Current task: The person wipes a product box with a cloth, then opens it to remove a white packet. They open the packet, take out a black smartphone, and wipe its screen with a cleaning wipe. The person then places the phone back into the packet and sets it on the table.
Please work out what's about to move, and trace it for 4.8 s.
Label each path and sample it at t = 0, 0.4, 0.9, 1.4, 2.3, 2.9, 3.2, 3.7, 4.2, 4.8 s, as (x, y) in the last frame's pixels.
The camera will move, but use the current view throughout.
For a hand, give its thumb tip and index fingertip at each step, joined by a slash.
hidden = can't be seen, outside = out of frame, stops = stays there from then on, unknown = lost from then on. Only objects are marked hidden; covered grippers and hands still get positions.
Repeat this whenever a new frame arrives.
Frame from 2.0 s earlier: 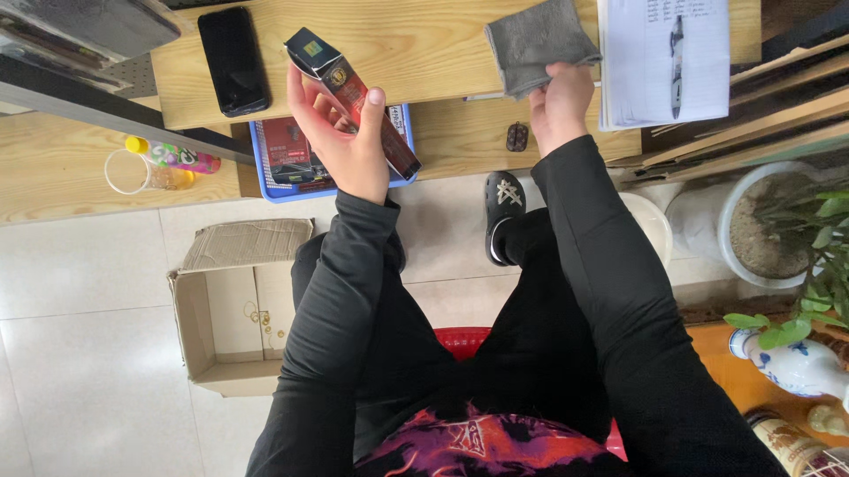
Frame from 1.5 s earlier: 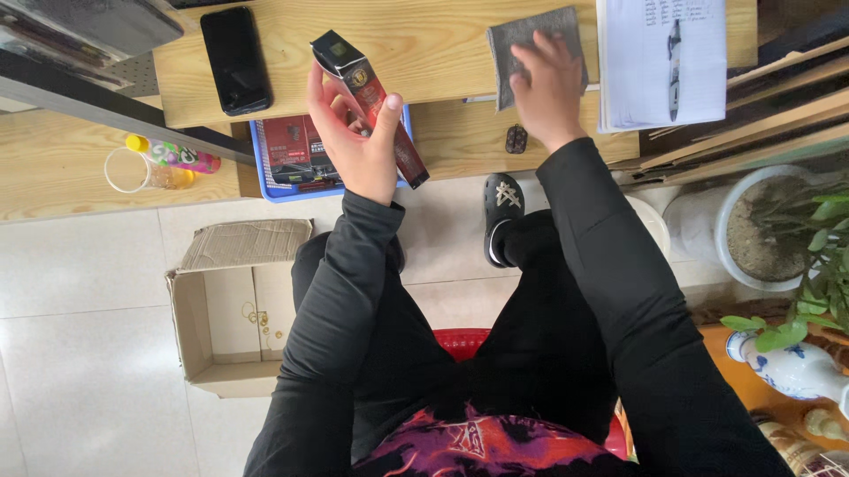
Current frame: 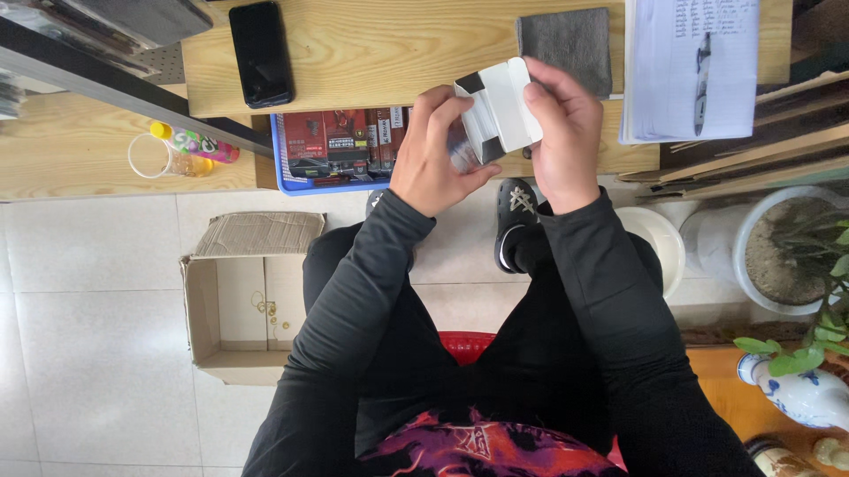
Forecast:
red and black gorilla product box: (488, 119) (454, 105) (457, 102) (473, 82) (487, 101) (450, 103) (468, 115) (430, 98) (400, 76) (357, 48)
stack of white packets: (486, 114) (447, 97) (462, 90) hidden hidden (533, 106) (533, 104) (533, 102) (545, 75) (547, 66)
left hand: (496, 175)/(467, 108) (468, 145)/(421, 63) (482, 143)/(417, 65) (432, 112)/(432, 89) (478, 111)/(438, 138) (405, 81)/(378, 118) (443, 95)/(400, 134) (377, 73)/(348, 113) (334, 59)/(367, 57) (352, 99)/(347, 107)
right hand: (529, 94)/(527, 70) (475, 145)/(464, 119) (471, 137)/(505, 134) (543, 81)/(563, 66) (558, 75)/(522, 77) (574, 56)/(551, 102) (563, 72)/(545, 82) (598, 47)/(580, 73) (575, 49)/(579, 60) (583, 43)/(591, 61)

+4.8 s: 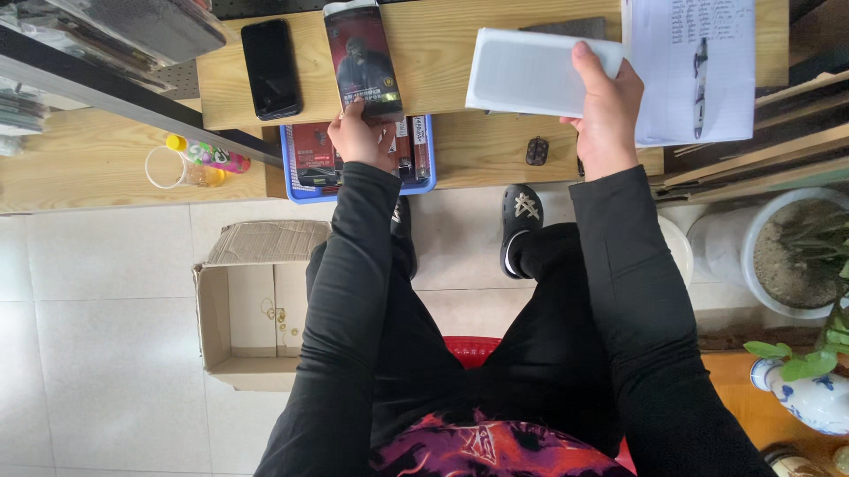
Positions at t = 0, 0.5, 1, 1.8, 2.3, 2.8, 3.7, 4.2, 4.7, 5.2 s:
stack of white packets: (544, 74) (526, 86) (482, 100) (457, 59) (458, 64) (464, 61) (458, 61) stops
single white packet sleeve: hidden hidden hidden hidden hidden hidden hidden hidden (479, 67) (483, 156)
left hand: (358, 109)/(352, 117) (355, 111)/(328, 132) (475, 137)/(470, 87) (453, 90)/(438, 41) (458, 87)/(438, 56) (463, 95)/(447, 73) (468, 120)/(436, 80) (470, 179)/(440, 140) (493, 250)/(495, 231) (492, 278)/(498, 261)
right hand: (578, 52)/(587, 68) (553, 62)/(563, 69) (469, 114)/(497, 83) (468, 89)/(478, 59) (464, 93)/(472, 71) (470, 95)/(481, 78) (474, 101)/(499, 81) (479, 112)/(509, 95) (487, 109)/(505, 113) (498, 206)/(503, 217)

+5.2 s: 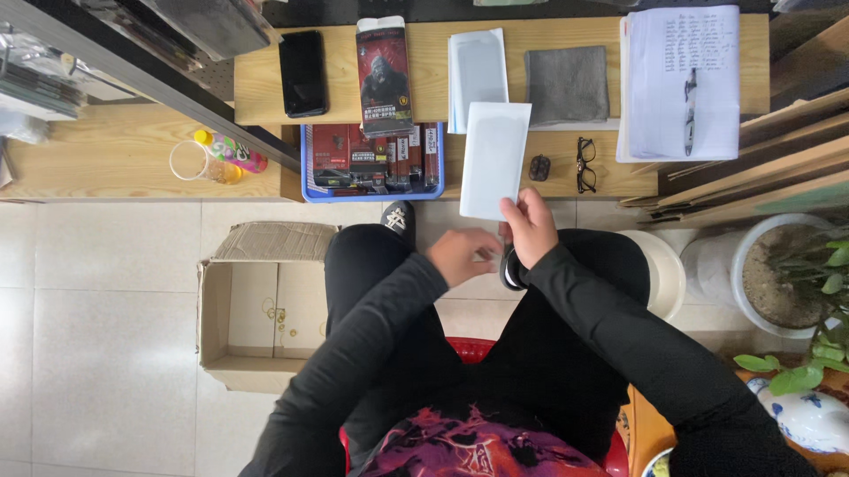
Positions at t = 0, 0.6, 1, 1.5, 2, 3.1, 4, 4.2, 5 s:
single white packet sleeve: (494, 160) (496, 181) (475, 69) (435, 114) (444, 133) (521, 200) (501, 197) (495, 197) (471, 166)
black phone-shaped screen protector with eagle print: hidden hidden hidden hidden hidden (544, 130) (521, 163) (508, 178) (479, 158)
left hand: (497, 274)/(503, 259) (330, 373)/(318, 396) (331, 173)/(333, 188) (396, 95)/(470, 86) (409, 101)/(483, 112) (502, 179)/(565, 196) (481, 158)/(549, 170) (473, 151)/(537, 161) (447, 134)/(505, 128)
right hand: (505, 207)/(509, 218) (518, 224)/(530, 237) (498, 132)/(498, 136) (465, 167)/(461, 170) (463, 182)/(457, 188) (597, 128)/(535, 94) (572, 111)/(528, 98) (563, 115)/(522, 99) (539, 113)/(524, 96)

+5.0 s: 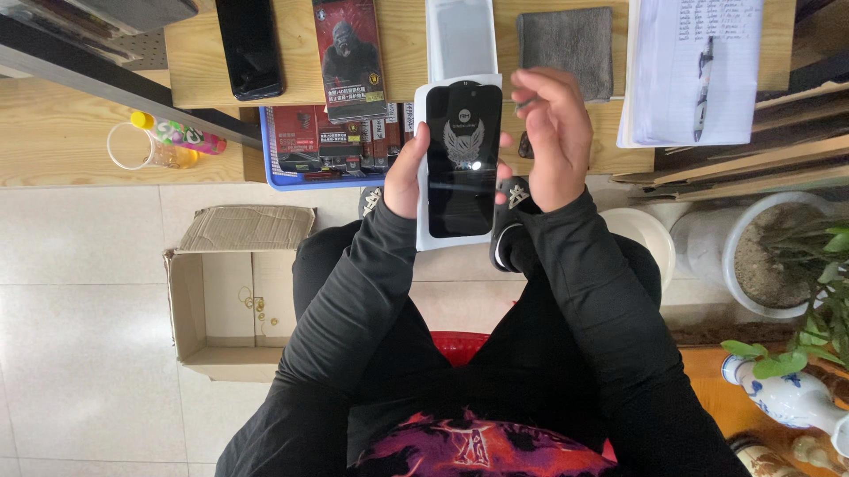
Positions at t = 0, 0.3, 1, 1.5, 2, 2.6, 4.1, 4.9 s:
single white packet sleeve: (454, 170) (456, 170) (409, 142) (435, 159) (439, 164) (409, 144) (425, 156) (449, 181)
black phone-shaped screen protector with eagle print: (463, 160) (466, 163) (412, 134) (443, 153) (447, 158) (414, 135) (435, 144) (477, 163)
left hand: (424, 133)/(494, 122) (435, 132)/(487, 128) (371, 102)/(437, 92) (407, 117)/(468, 120) (419, 124)/(479, 106) (370, 103)/(441, 102) (393, 111)/(467, 109) (461, 149)/(500, 162)
right hand: (536, 113)/(518, 87) (510, 158)/(495, 87) (435, 251)/(398, 191) (482, 199)/(475, 115) (454, 226)/(431, 153) (419, 280)/(382, 224) (433, 263)/(393, 210) (496, 217)/(458, 144)

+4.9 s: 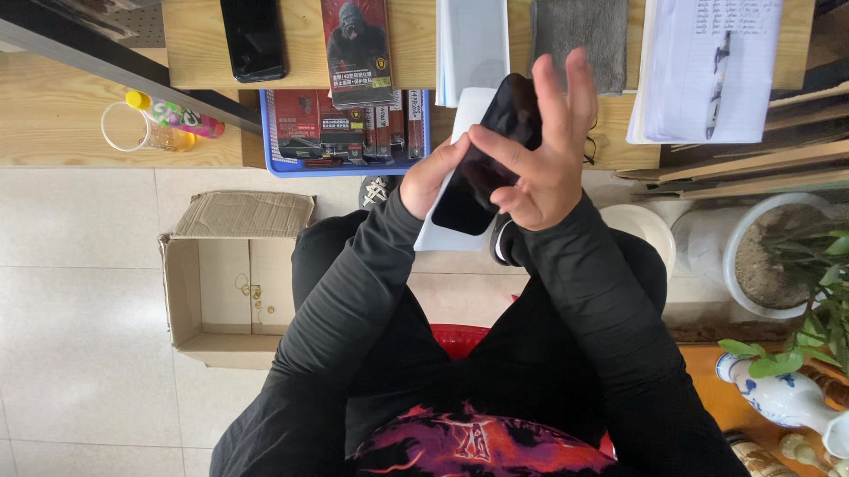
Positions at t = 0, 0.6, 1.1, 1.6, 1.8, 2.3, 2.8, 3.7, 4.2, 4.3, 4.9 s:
single white packet sleeve: (459, 172) (451, 164) (459, 165) (471, 177) (473, 185) (468, 177) (469, 169) (392, 127) (383, 130) stops
black phone-shaped screen protector with eagle print: (488, 155) (477, 134) (496, 127) (502, 143) (519, 160) (500, 155) (479, 156) (401, 106) (387, 97) (386, 95) (401, 105)
left hand: (473, 139)/(512, 154) (442, 120)/(492, 101) (445, 129)/(511, 107) (473, 156)/(512, 136) (486, 173)/(522, 155) (458, 170)/(501, 150) (443, 123)/(511, 124) (368, 81)/(413, 77) (342, 84)/(409, 51) (336, 83)/(407, 48) (369, 91)/(383, 51)
right hand: (507, 211)/(470, 134) (464, 240)/(429, 173) (491, 226)/(447, 161) (531, 208)/(484, 136) (568, 176)/(529, 103) (569, 165)/(556, 78) (542, 160)/(529, 76) (463, 253)/(433, 179) (477, 252)/(439, 189) (476, 255)/(437, 195) (453, 261)/(424, 200)

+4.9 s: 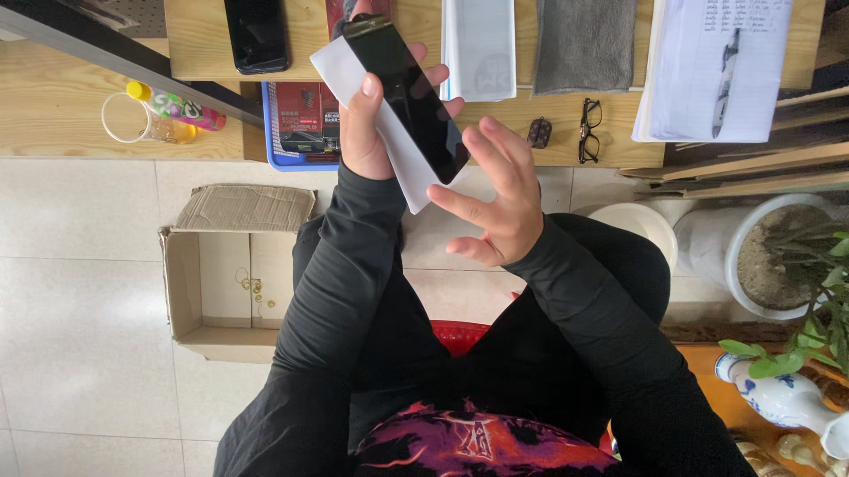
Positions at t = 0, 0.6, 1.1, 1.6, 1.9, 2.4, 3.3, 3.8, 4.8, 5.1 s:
single white packet sleeve: (387, 126) (397, 131) (403, 134) (405, 136) (411, 139) (441, 148) (475, 144) (459, 131) (468, 144) (471, 141)
black phone-shaped screen protector with eagle print: (407, 99) (412, 102) (398, 99) (409, 105) (434, 113) (470, 149) (504, 148) (553, 141) (541, 145) (529, 143)
left hand: (376, 85)/(390, 44) (364, 73)/(378, 41) (345, 71)/(380, 45) (361, 73)/(395, 50) (392, 79)/(417, 53) (458, 119)/(468, 69) (513, 163)/(496, 81) (454, 110)/(463, 110) (477, 120)/(466, 140) (477, 119)/(477, 123)
right hand: (458, 259)/(430, 197) (462, 236)/(438, 177) (478, 222)/(450, 162) (471, 239)/(446, 176) (469, 255)/(437, 193) (502, 219)/(460, 160) (520, 135)/(528, 65) (629, 96)/(557, 57) (611, 97)/(546, 58) (581, 112)/(547, 62)

